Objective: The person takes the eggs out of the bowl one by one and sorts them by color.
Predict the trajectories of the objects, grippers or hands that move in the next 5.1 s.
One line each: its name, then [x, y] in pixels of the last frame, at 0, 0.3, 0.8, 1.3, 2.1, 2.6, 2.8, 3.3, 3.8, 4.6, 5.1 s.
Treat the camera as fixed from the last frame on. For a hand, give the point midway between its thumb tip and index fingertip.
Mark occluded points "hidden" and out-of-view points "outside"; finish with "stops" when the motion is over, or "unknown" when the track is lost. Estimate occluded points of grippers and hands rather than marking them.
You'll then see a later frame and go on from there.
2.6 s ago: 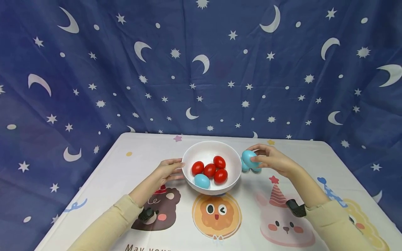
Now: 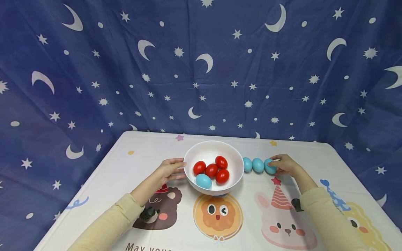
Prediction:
right hand: [269, 163] [269, 163] [269, 162] [270, 160] [274, 146] [262, 140] [254, 137] [229, 139] [207, 145] [199, 170] [200, 181]

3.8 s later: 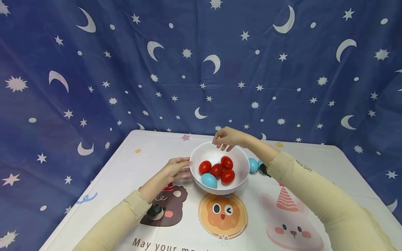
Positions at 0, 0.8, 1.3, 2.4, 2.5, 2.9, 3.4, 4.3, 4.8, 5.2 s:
light blue egg: [209, 181] [209, 181] [213, 182] [215, 182] [215, 182] [216, 180] [218, 175] [230, 164] [238, 161] [249, 162]
right hand: [214, 144] [205, 169] [206, 180] [210, 182] [210, 181] [211, 179] [213, 174] [226, 161] [235, 158] [245, 157]

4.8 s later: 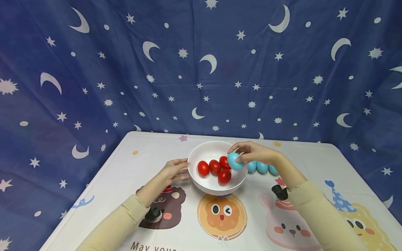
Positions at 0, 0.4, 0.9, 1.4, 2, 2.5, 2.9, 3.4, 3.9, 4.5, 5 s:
light blue egg: [236, 161] [247, 162] [259, 160] [271, 160] [281, 156] [285, 156] [287, 159] [289, 167] stops
right hand: [232, 158] [243, 157] [255, 155] [267, 155] [277, 151] [281, 150] [284, 154] [286, 162] stops

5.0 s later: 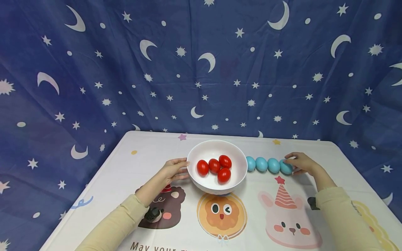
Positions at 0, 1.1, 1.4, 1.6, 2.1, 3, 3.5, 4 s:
right hand: [284, 160] [278, 143] [271, 141] [267, 139] [252, 139] [223, 146] [209, 147] [201, 151]

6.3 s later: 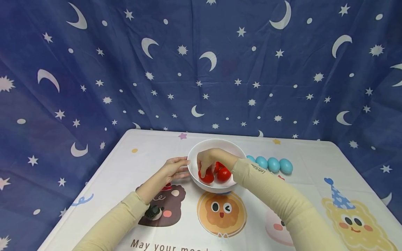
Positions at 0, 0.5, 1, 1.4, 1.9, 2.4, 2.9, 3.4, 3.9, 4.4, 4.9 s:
red egg: [207, 175] [207, 173] [209, 167] [213, 163] [228, 159] [246, 162] [256, 167] [256, 175] [254, 179] [252, 182] [251, 181]
right hand: [201, 175] [202, 173] [204, 168] [208, 162] [223, 156] [242, 157] [252, 163] [253, 170] [250, 176] stops

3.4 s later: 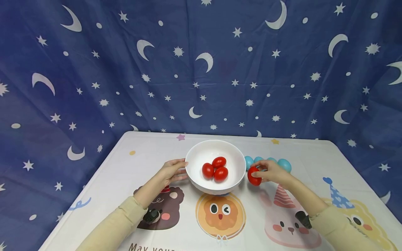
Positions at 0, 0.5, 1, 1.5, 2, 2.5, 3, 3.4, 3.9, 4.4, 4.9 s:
red egg: [254, 176] [252, 180] [250, 183] stops
right hand: [251, 171] [248, 177] [245, 179] [246, 179] [249, 176] [250, 165] [239, 155] [227, 156] [221, 165] [219, 168] [216, 173]

